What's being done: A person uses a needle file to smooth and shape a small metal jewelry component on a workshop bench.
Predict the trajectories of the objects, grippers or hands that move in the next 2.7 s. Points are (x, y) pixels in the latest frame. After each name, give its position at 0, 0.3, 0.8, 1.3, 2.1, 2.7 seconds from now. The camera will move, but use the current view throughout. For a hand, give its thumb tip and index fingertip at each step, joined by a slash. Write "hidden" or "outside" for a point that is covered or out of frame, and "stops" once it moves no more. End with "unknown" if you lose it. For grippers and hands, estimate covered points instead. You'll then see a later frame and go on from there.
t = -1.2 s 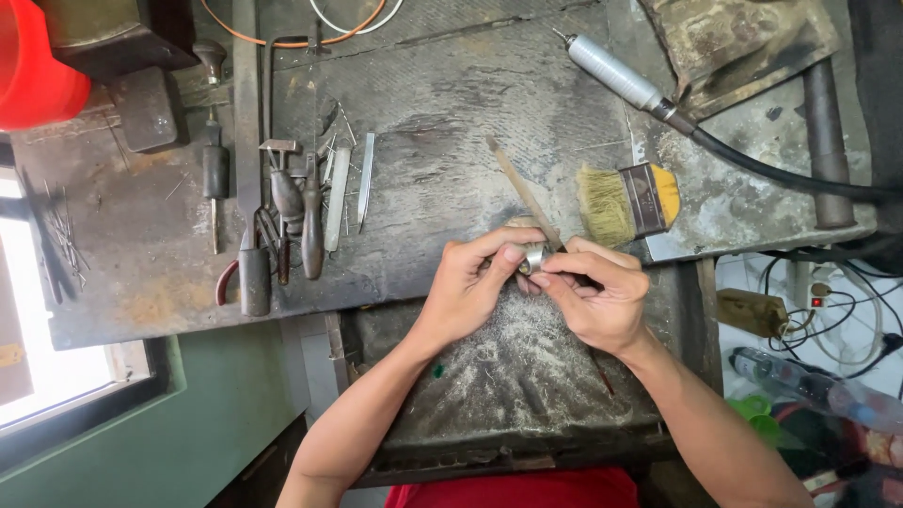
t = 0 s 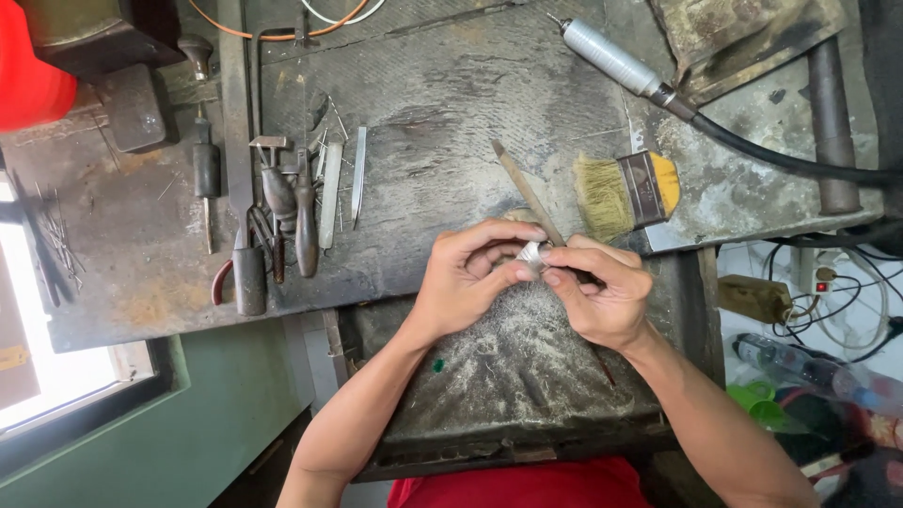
small silver ring: (531, 255) (525, 255) (523, 210) stops
needle file: (555, 237) (576, 233) (577, 241) (551, 269) (548, 243) (551, 264)
left hand: (535, 271)/(540, 233) (545, 271)/(544, 237) (531, 230)/(528, 191) (527, 231)/(526, 199) (533, 229)/(519, 206) (536, 226)/(517, 204)
right hand: (543, 262)/(541, 257) (542, 259)/(548, 259) (587, 288)/(590, 255) (567, 320)/(571, 299) (564, 298)/(568, 275) (565, 311)/(569, 290)

